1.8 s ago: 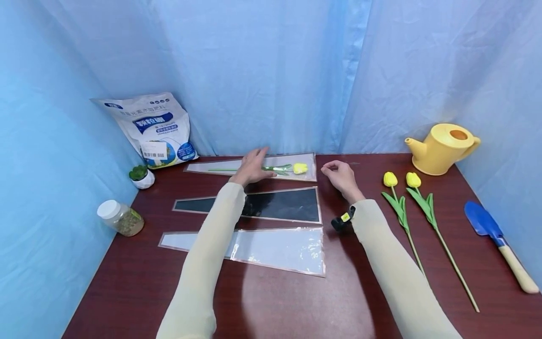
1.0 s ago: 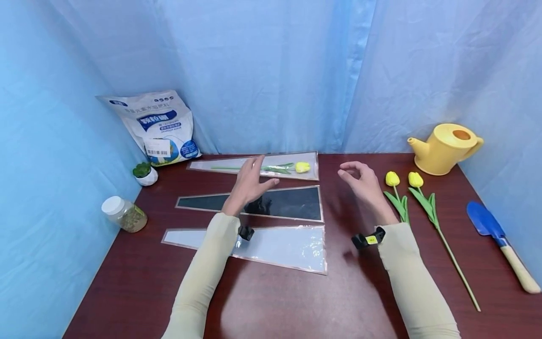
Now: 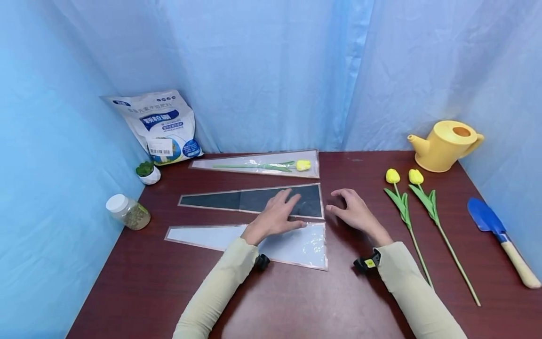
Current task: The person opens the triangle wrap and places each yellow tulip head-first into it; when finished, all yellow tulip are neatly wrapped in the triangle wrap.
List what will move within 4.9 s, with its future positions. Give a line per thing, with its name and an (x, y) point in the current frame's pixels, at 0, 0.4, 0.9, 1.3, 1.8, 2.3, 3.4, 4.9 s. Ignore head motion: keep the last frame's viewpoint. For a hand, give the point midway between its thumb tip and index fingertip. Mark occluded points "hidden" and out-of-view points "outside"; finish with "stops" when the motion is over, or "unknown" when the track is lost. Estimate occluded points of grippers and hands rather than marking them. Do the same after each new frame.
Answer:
left hand: (307, 209) (313, 222) (315, 225) (315, 225) (314, 212) (313, 192) (310, 195) (309, 197)
right hand: (334, 201) (329, 203) (326, 203) (324, 202) (322, 193) (323, 191) (316, 188) (312, 184)

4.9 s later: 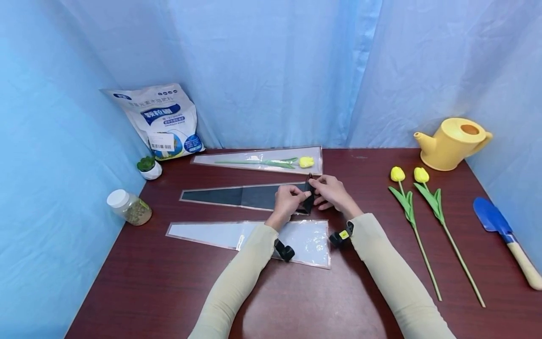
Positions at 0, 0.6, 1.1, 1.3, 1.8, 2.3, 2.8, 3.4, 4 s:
right hand: (315, 182) (319, 186) (321, 190) (321, 190) (322, 191) (324, 193) (323, 192) (347, 192) (392, 193)

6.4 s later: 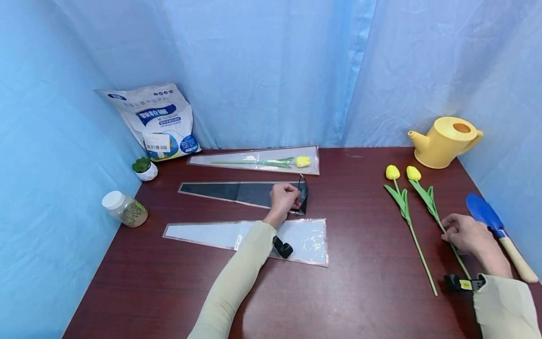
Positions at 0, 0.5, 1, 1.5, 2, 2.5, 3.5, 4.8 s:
yellow tulip with green stem: (441, 225) (442, 222) (443, 214) (444, 207) (444, 198) (435, 193) (427, 189) (400, 181)
right hand: (447, 229) (444, 226) (442, 218) (443, 211) (440, 202) (431, 196) (422, 189) (394, 180)

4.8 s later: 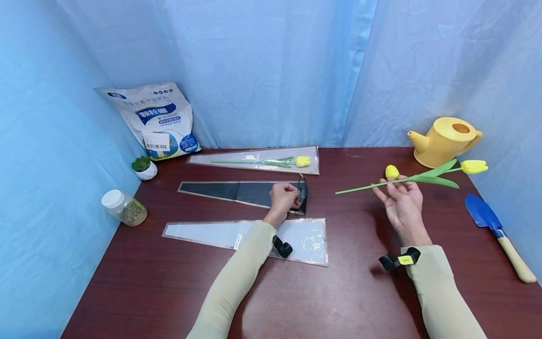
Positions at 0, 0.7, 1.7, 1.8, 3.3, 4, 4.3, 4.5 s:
yellow tulip with green stem: (400, 181) (377, 175) (367, 173) (367, 173) (335, 180) (321, 182) stops
left hand: (304, 192) (304, 192) (302, 187) (302, 186) (305, 181) stops
right hand: (394, 180) (371, 173) (362, 172) (361, 172) (345, 174) (344, 173) (351, 175) (349, 176)

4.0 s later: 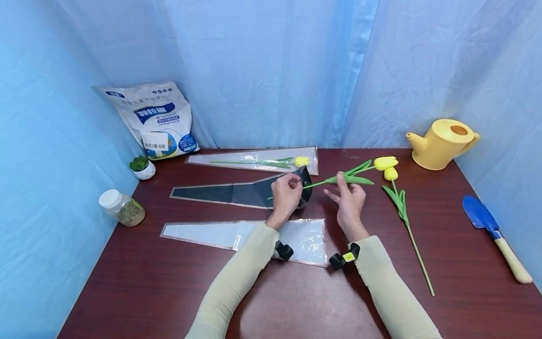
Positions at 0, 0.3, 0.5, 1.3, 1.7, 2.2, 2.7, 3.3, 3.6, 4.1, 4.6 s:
yellow tulip with green stem: (320, 183) (321, 184) (318, 185) (311, 185) (304, 187) (299, 186) (294, 189) (292, 188) (286, 189) stops
right hand: (343, 174) (351, 175) (348, 177) (343, 176) (336, 179) (340, 178) (335, 180) (339, 178) (332, 180) stops

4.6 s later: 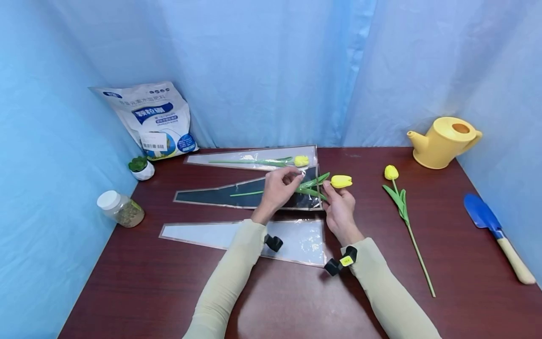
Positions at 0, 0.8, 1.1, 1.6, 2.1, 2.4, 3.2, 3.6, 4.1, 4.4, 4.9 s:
yellow tulip with green stem: (283, 190) (293, 185) (293, 185) (292, 184) (281, 188) (271, 189) (258, 191) (256, 190) (254, 188) (254, 186) (254, 183)
left hand: (306, 175) (289, 188) (287, 185) (286, 183) (286, 183) (286, 183) (285, 182) (282, 182) (279, 181) stops
right hand: (330, 180) (340, 175) (342, 174) (353, 172) (346, 174) (338, 174) (326, 178) (325, 187) (321, 192) stops

